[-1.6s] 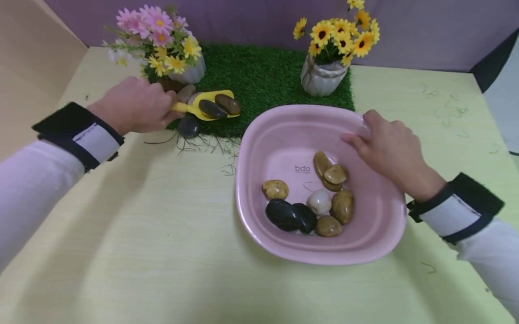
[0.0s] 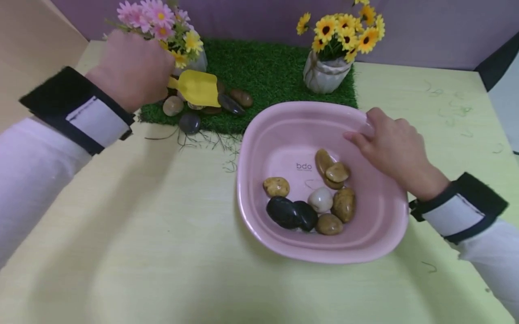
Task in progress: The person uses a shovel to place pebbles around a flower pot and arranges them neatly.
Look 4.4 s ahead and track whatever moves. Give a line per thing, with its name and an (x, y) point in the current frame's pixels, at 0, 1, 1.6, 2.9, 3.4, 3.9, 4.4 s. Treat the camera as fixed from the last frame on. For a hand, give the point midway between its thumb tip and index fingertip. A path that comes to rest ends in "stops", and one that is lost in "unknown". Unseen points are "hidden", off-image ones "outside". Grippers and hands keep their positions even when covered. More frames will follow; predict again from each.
yellow toy shovel: (197, 88) (295, 106) (294, 152) (321, 164) (317, 162) (317, 166) (321, 165)
long brown pebble: (325, 166) (325, 166) (325, 166) (354, 163) (351, 166) (352, 168) (359, 172)
left hand: (149, 83) (242, 94) (272, 157) (285, 159) (284, 160) (290, 157) (291, 150)

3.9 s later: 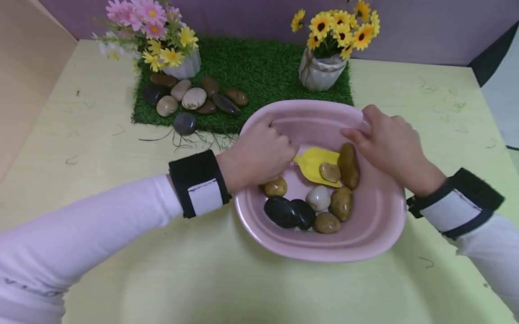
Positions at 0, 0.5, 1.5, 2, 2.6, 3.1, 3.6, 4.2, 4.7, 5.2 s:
yellow toy shovel: (315, 165) (319, 163) (319, 164) (324, 169) (325, 192) (325, 194) (328, 189) (305, 166) (313, 181) (313, 188)
long brown pebble: (349, 166) (356, 170) (356, 170) (361, 179) (361, 209) (365, 201) (365, 194) (330, 176) (336, 184) (328, 183)
small flat tan pebble: (329, 172) (333, 172) (335, 176) (340, 182) (330, 219) (339, 216) (345, 194) (321, 171) (327, 167) (332, 163)
white pebble: (319, 198) (319, 198) (319, 198) (319, 198) (319, 198) (319, 198) (319, 198) (319, 198) (307, 203) (309, 202)
left hand: (287, 156) (288, 149) (290, 152) (297, 159) (296, 173) (288, 183) (297, 180) (279, 150) (289, 161) (292, 182)
right hand: (354, 129) (355, 129) (354, 129) (359, 122) (361, 118) (360, 117) (361, 119) (358, 117) stops

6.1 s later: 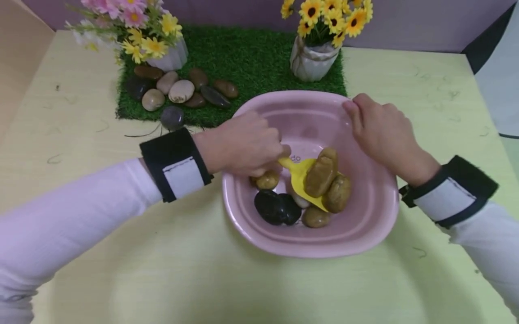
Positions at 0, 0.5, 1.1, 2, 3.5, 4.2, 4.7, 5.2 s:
yellow toy shovel: (304, 176) (307, 174) (301, 181) (288, 122) (199, 74) (190, 84) (187, 81) (189, 80)
long brown pebble: (320, 176) (322, 195) (308, 205) (305, 140) (218, 82) (209, 89) (212, 84) (228, 82)
small flat tan pebble: (328, 154) (322, 172) (312, 181) (301, 114) (208, 67) (203, 78) (198, 85) (208, 82)
left hand: (282, 165) (283, 165) (271, 164) (248, 117) (163, 77) (153, 92) (152, 93) (149, 87)

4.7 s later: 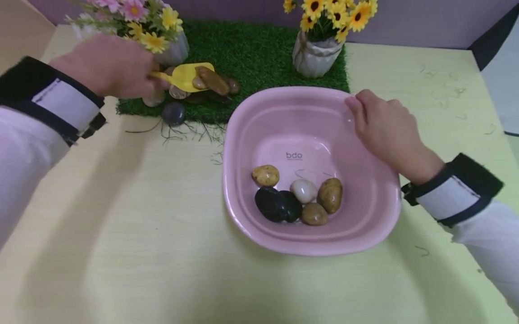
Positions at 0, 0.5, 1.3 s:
long brown pebble: (213, 81) (229, 78) (228, 80)
small flat tan pebble: (200, 82) (209, 78) (211, 69)

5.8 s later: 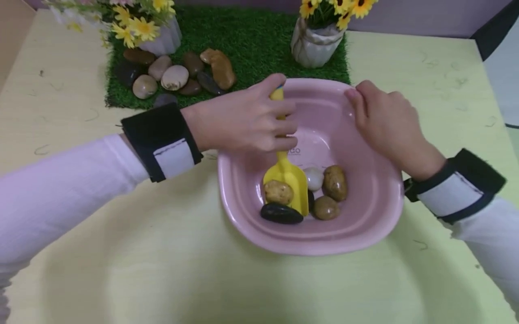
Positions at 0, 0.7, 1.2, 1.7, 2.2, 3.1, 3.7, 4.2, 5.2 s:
yellow toy shovel: (285, 179) (282, 179) (283, 179) (289, 180) (303, 181) (304, 181) (303, 180) (309, 179) (324, 160)
yellow speckled pebble: (278, 192) (281, 195) (283, 196) (297, 195) (312, 195) (311, 196) (305, 194) (305, 189) (320, 166)
large black pebble: (281, 213) (286, 216) (290, 216) (303, 216) (321, 214) (328, 212) (323, 211) (327, 211) (352, 176)
small black pebble: (311, 201) (309, 190) (310, 188) (317, 182) (323, 170) (308, 176) stops
white pebble: (313, 178) (312, 168) (312, 167) (314, 161) (312, 153) stops
mottled brown oval pebble: (335, 183) (334, 183) (334, 183) (336, 179) (335, 167) (334, 161) stops
round light brown pebble: (326, 208) (325, 209) (325, 209) (330, 205) (342, 194) (341, 189) stops
left hand: (288, 132) (288, 133) (286, 136) (283, 140) (286, 138) (285, 153) (287, 147) (281, 148) (281, 139)

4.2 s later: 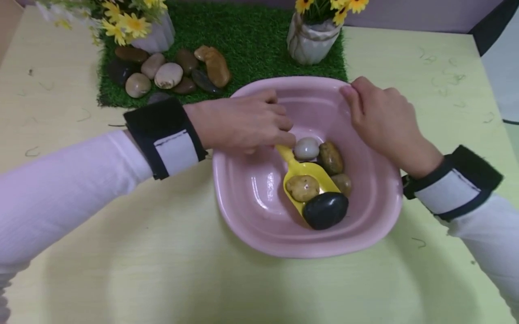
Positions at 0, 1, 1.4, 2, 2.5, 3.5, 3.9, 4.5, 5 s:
yellow toy shovel: (307, 177) (321, 158) (321, 161) (329, 159) (323, 129) (204, 32) (206, 48) (210, 51) (203, 51)
yellow speckled pebble: (302, 187) (319, 164) (317, 170) (321, 170) (312, 139) (201, 47) (205, 61) (212, 63) (206, 63)
large black pebble: (325, 210) (351, 174) (350, 183) (364, 187) (357, 146) (238, 33) (236, 47) (238, 49) (229, 51)
left hand: (278, 147) (278, 137) (281, 140) (285, 131) (270, 115) (149, 55) (159, 68) (170, 74) (163, 71)

